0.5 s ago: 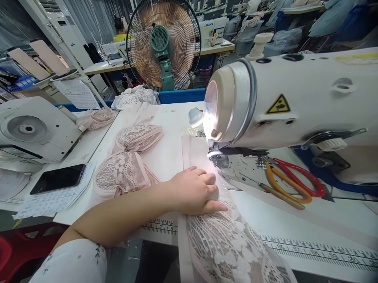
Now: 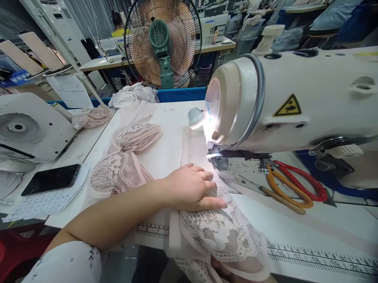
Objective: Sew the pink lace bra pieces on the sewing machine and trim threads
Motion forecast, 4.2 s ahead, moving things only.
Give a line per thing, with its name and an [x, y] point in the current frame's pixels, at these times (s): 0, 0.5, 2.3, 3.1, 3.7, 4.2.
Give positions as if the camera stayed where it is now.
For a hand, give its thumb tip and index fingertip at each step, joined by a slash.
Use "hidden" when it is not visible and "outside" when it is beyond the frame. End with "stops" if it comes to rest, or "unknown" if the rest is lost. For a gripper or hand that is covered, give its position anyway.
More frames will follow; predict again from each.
pink lace bra piece: [213, 224] [205, 211] hidden [185, 211] [181, 200] [181, 191]
left hand: [225, 209]/[214, 189] [221, 196]/[211, 179] unknown

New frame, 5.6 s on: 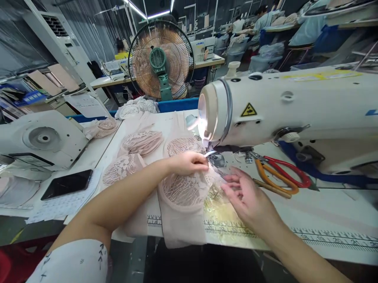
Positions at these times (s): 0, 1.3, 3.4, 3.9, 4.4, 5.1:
pink lace bra piece: [184, 181] [194, 186] [191, 167] [191, 160] [191, 164] [191, 184]
left hand: [209, 170]/[205, 174] [201, 172]/[202, 171] [190, 173]/[192, 173] [202, 177]/[203, 185] unknown
right hand: [222, 186]/[223, 172] [219, 186]/[212, 181] [203, 181]/[212, 181] unknown

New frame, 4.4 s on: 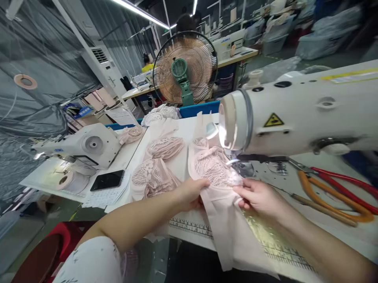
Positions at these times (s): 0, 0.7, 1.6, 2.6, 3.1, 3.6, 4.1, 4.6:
pink lace bra piece: [213, 171] [212, 192] [223, 183] [218, 164] [219, 162] [212, 155] [212, 147] [210, 141]
right hand: [228, 189]/[232, 191] [238, 215]/[235, 208] [246, 205]/[245, 202] [235, 191]/[238, 186] [248, 204]/[247, 201] [272, 238]/[265, 236] [261, 221]/[258, 219] [252, 202]/[253, 201]

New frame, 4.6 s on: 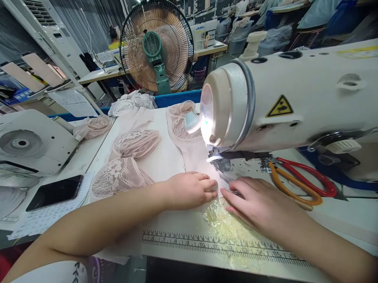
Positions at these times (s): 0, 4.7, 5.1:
pink lace bra piece: [188, 135] [182, 126] [182, 126]
pink lace bra piece: [120, 178] [207, 265] [193, 264]
left hand: [206, 197]/[215, 195] outside [162, 232]/[164, 216]

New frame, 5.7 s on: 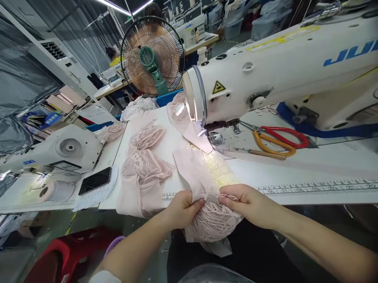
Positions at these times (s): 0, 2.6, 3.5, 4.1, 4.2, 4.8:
pink lace bra piece: [207, 204] [230, 210] [224, 194] [216, 183] [214, 182] [206, 176]
left hand: [209, 201]/[207, 212] [212, 162]/[209, 147] [212, 161]/[205, 157] [216, 161]/[209, 164] [215, 161]/[209, 162] [215, 156]/[207, 156]

